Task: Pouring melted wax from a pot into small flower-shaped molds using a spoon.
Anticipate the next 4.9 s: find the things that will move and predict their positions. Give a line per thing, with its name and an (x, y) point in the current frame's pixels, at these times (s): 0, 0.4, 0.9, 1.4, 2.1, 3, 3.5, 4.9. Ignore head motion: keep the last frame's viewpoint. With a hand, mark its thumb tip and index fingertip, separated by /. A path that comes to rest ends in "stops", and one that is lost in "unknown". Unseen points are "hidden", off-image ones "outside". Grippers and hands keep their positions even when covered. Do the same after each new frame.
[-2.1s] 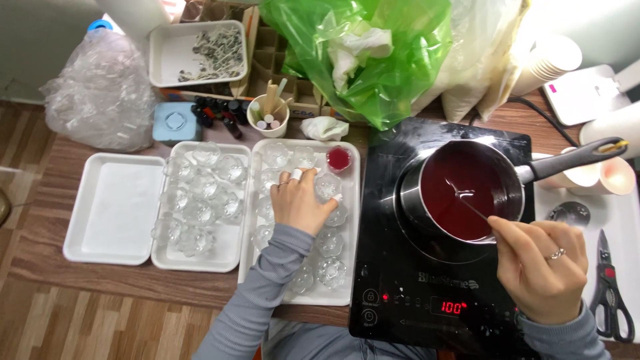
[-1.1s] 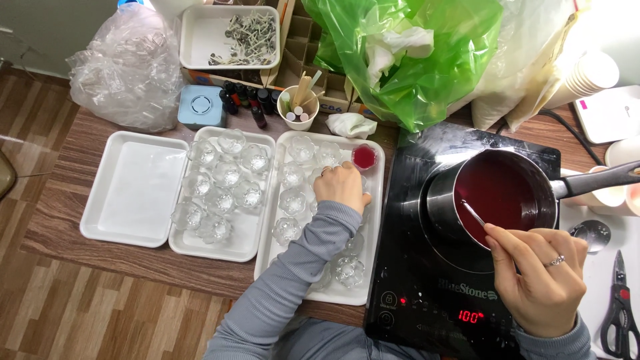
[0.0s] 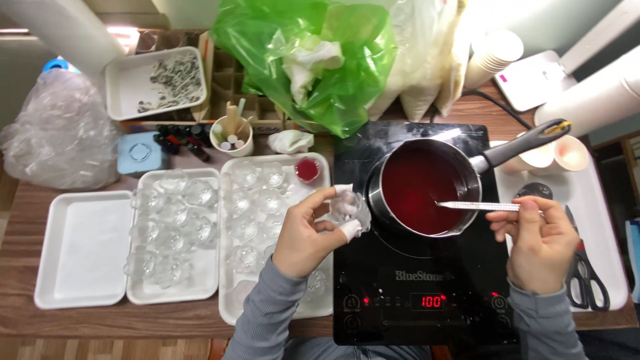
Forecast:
metal spoon: (468, 205) (453, 190) (456, 201) (472, 190) (465, 187) (479, 173) (477, 193) (461, 194)
clear flower-shaped mold: (347, 209) (364, 218) (366, 220) (368, 213) (375, 205) (412, 184) (411, 182) (381, 195)
left hand: (356, 228)/(350, 189) (373, 241)/(363, 197) (376, 246)/(366, 201) (375, 235)/(360, 195) (379, 225)/(365, 184) (423, 202)/(391, 142) (418, 206)/(390, 149) (385, 219)/(370, 174)
right hand: (527, 200)/(517, 203) (513, 207)/(499, 199) (510, 214)/(506, 209) (540, 198)/(528, 196) (533, 191)/(522, 187) (572, 173)/(555, 173) (576, 214)/(565, 205) (519, 191)/(509, 187)

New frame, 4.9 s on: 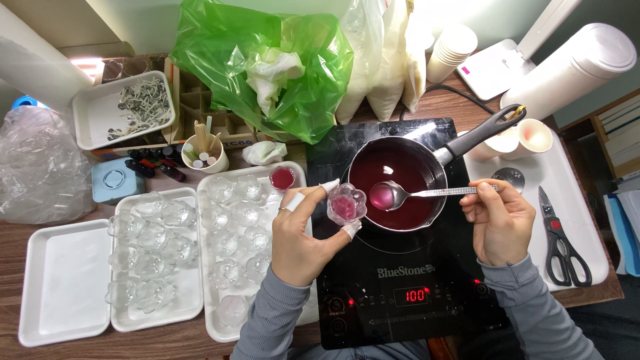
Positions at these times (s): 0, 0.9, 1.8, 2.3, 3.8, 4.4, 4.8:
metal spoon: (432, 193) (461, 157) (440, 179) (456, 164) (462, 155) (438, 182) (436, 180)
clear flower-shaped mold: (346, 204) (371, 187) (377, 185) (375, 185) (366, 190) (357, 188) (357, 187)
left hand: (353, 227)/(333, 185) (377, 211)/(363, 166) (386, 204)/(356, 154) (383, 206)/(349, 157) (374, 211)/(344, 163) (365, 210)/(330, 162) (363, 211)/(329, 161)
right hand: (485, 185)/(476, 182) (545, 149)/(534, 152) (529, 179)/(517, 176) (553, 167)/(539, 172) (544, 147)/(532, 150) (494, 171)/(486, 170) (499, 169)/(490, 167)

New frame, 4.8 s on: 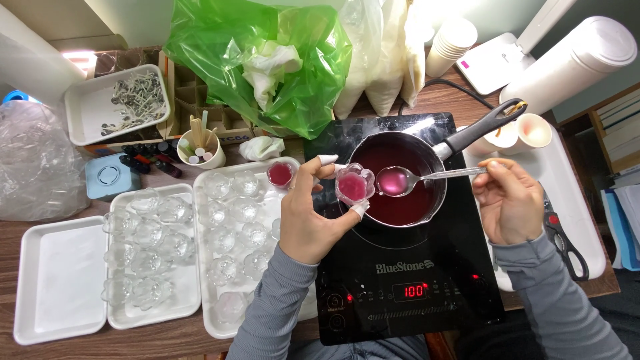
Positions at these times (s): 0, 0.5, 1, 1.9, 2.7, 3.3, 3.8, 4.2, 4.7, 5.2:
metal spoon: (434, 176) (455, 152) (438, 164) (445, 169) (436, 175) (449, 158) (442, 172) (442, 181) (441, 174) (425, 184)
clear flower-shaped mold: (354, 184) (370, 184) (376, 185) (358, 187) (352, 188) (373, 186) (377, 186) (375, 186) (358, 187) (351, 186)
left hand: (361, 208)/(326, 157) (377, 204)/(346, 155) (382, 204)/(353, 151) (364, 209)/(328, 158) (359, 211)/(322, 162) (381, 207)/(350, 155) (385, 205)/(351, 150) (383, 205)/(349, 153) (364, 208)/(328, 159) (359, 208)/(322, 160)
right hand: (498, 165)/(488, 163) (537, 134)/(522, 138) (522, 151)/(505, 154) (518, 164)/(507, 162) (503, 168)/(493, 165) (528, 143)/(515, 144) (528, 162)/(510, 165) (550, 189)/(537, 182) (509, 169)/(498, 170) (484, 174)/(474, 172)

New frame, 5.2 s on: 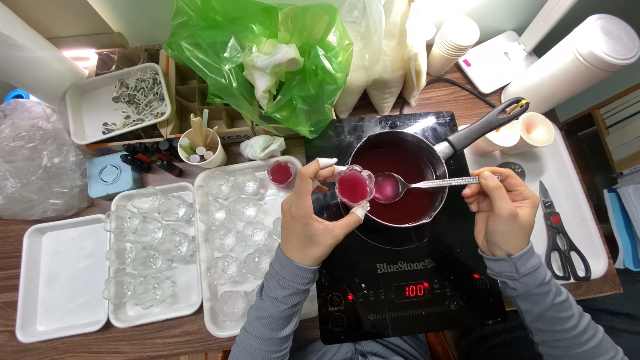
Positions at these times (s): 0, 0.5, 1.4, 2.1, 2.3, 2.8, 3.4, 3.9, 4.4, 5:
metal spoon: (428, 184) (449, 165) (444, 162) (458, 162) (466, 149) (438, 177) (447, 164) (445, 159) (441, 188) (443, 197)
clear flower-shaped mold: (354, 186) (360, 183) (381, 182) (377, 180) (370, 181) (365, 183) (362, 183) (374, 184) stops
left hand: (362, 208)/(325, 160) (367, 205)/(333, 156) (389, 200)/(357, 149) (384, 202)/(351, 152) (377, 203)/(342, 155) (372, 204)/(336, 157) (369, 206)/(333, 157) (383, 204)/(350, 155) stops
right hand: (488, 175)/(478, 173) (524, 156)/(513, 158) (531, 150)/(515, 151) (568, 158)/(547, 162) (548, 151)/(540, 156) (496, 167)/(486, 169) (520, 153)/(511, 151) (529, 142)/(512, 145) (539, 197)/(528, 193) (532, 216)/(531, 209)

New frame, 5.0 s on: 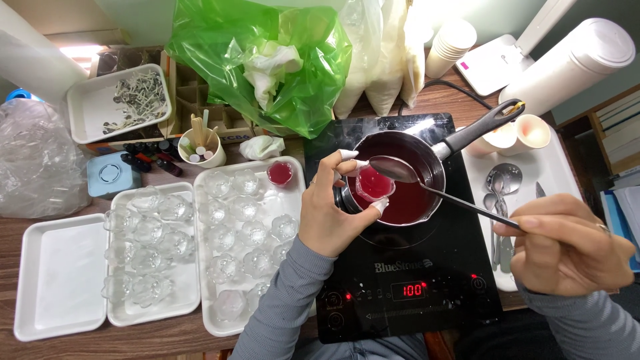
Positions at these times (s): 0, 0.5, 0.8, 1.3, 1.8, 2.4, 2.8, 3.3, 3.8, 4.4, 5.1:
metal spoon: (444, 195) (454, 160) (438, 177) (441, 166) (450, 157) (438, 200) (420, 163) (370, 179) (286, 210) (278, 211) (279, 207)
clear flower-shaped mold: (375, 183) (369, 185) (367, 184) (365, 185) (372, 185) (368, 188) (343, 195) (270, 212) (254, 208) (260, 200) (265, 197)
left hand: (382, 202)/(347, 154) (376, 206)/(338, 157) (374, 206)/(337, 157) (374, 205)/(339, 159) (381, 204)/(349, 158) (377, 206)/(343, 158) (354, 214)/(315, 169) (290, 227)/(249, 191) (268, 222)/(239, 187) (273, 214)/(245, 177) (279, 208)/(250, 176)
right hand: (532, 214)/(531, 207) (534, 155)/(522, 157) (495, 172)/(485, 173) (512, 157)/(502, 155) (537, 144)/(522, 144) (528, 220)/(525, 216) (504, 150)/(491, 152) (445, 168)/(436, 171) (333, 214)/(327, 209) (309, 222)/(307, 216) (308, 224)/(307, 220)

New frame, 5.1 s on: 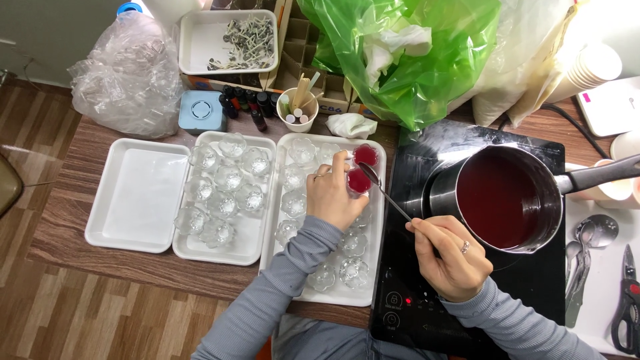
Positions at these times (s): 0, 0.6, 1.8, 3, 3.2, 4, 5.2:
metal spoon: (388, 197) (392, 198) (393, 201) (390, 207) (394, 209) (575, 222) (536, 223)
clear flower-shaped mold: (361, 214) (361, 214) (361, 214) (361, 214) (361, 214) (468, 199) (444, 210)
left hand: (363, 196)/(347, 155) (366, 199)/(347, 161) (372, 212)/(343, 167) (367, 235)/(342, 189) (366, 235)/(338, 187) (507, 237)/(481, 152) (474, 238)/(468, 189)
right hand: (416, 223)/(418, 219) (419, 224)/(421, 220) (417, 221)/(418, 217) (417, 231)/(418, 224) (424, 235)/(428, 229) outside (621, 241)/(606, 233)

